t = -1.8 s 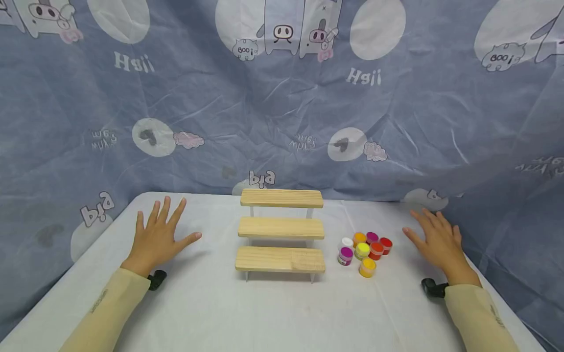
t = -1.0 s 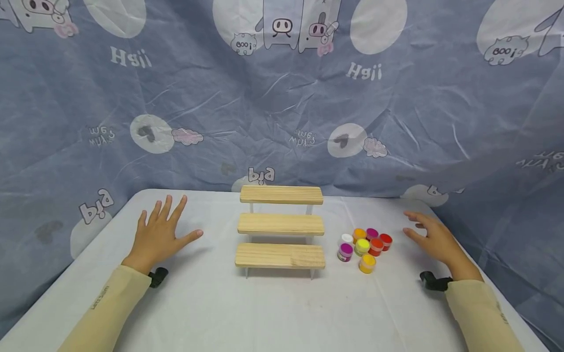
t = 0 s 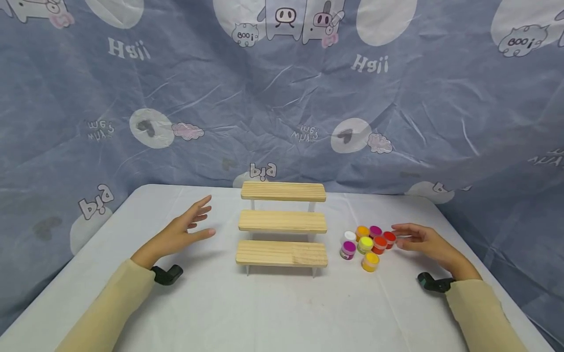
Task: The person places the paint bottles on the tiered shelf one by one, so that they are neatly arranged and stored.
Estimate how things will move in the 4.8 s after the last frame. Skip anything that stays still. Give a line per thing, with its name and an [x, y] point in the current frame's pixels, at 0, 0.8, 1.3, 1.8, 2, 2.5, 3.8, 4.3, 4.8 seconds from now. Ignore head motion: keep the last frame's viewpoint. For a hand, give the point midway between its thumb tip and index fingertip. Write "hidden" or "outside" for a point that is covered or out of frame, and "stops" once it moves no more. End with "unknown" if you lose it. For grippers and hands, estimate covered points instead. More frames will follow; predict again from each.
red paint jar: [389, 240] [389, 240] [389, 240] [394, 237] [393, 233] [388, 224] [331, 209] [307, 197] [289, 186]
left hand: [219, 213] [250, 224] stops
right hand: [400, 236] [395, 239] [396, 240] [401, 236] [401, 233] [396, 223] [338, 209] [313, 198] [293, 184]

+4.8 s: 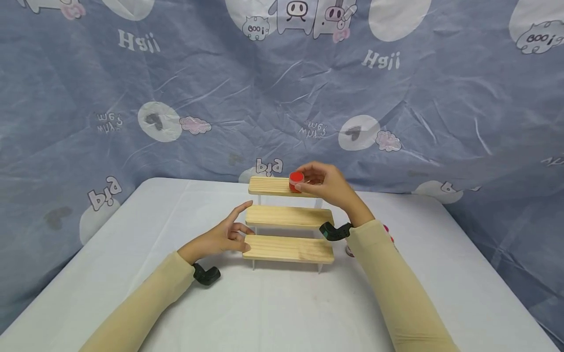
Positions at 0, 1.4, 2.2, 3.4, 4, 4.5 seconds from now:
red paint jar: [297, 182] [261, 177] stops
right hand: [302, 181] [268, 176] [288, 170] [351, 197] [386, 216] [400, 233]

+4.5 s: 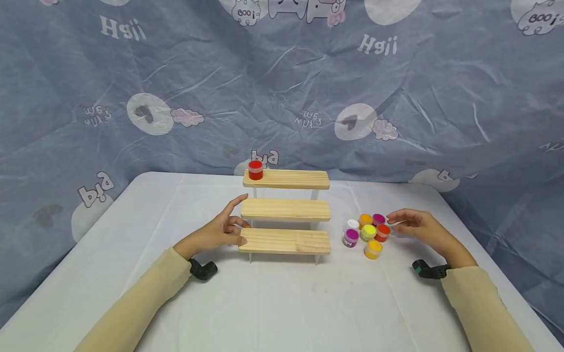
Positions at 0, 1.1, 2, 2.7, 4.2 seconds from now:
orange-red paint jar: [382, 233] [383, 234] [384, 227] [365, 215] [294, 173]
right hand: [396, 224] [389, 236] [390, 228] [370, 215] [299, 171]

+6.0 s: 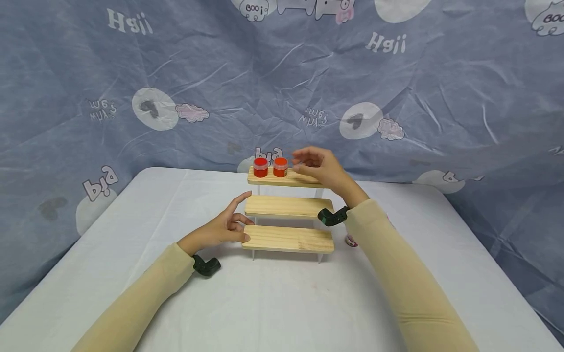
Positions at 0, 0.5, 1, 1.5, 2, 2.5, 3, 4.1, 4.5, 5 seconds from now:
magenta paint jar: [383, 219] [383, 219] [383, 219] [383, 219] [383, 219] [383, 219] [382, 221] [384, 213] [378, 204] [363, 194]
right hand: [299, 162] [318, 170] [344, 186] [368, 205] [389, 205] [390, 214] [385, 219] [388, 211] [383, 202] [369, 192]

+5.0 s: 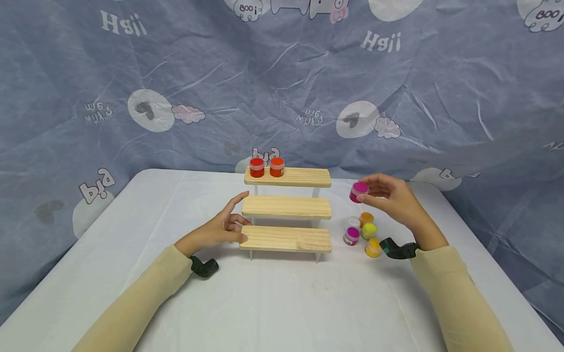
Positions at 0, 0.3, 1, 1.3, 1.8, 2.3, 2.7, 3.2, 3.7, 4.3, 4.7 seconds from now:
magenta paint jar: [359, 193] [346, 186] [314, 173] [305, 170] [296, 168] stops
right hand: [365, 191] [352, 185] [321, 170] [312, 168] [303, 166] [302, 165] [307, 166] [321, 170] [346, 182] [366, 198] [377, 208]

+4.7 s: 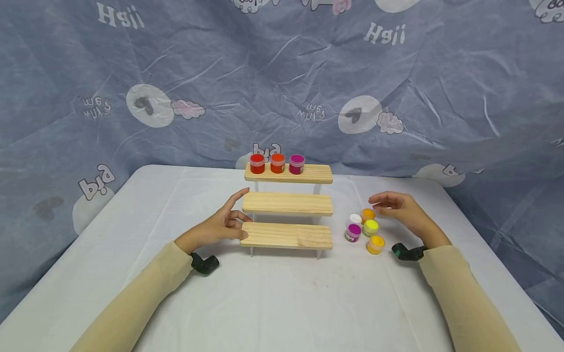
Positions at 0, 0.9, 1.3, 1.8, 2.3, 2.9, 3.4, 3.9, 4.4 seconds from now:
light orange paint jar: [368, 215] [369, 215] [372, 214] [384, 199] [381, 192] [357, 187] [336, 175] [322, 168] [316, 166]
right hand: [379, 205] [372, 216] [376, 212] [389, 198] [386, 191] [363, 185] [342, 173] [328, 165] [322, 162]

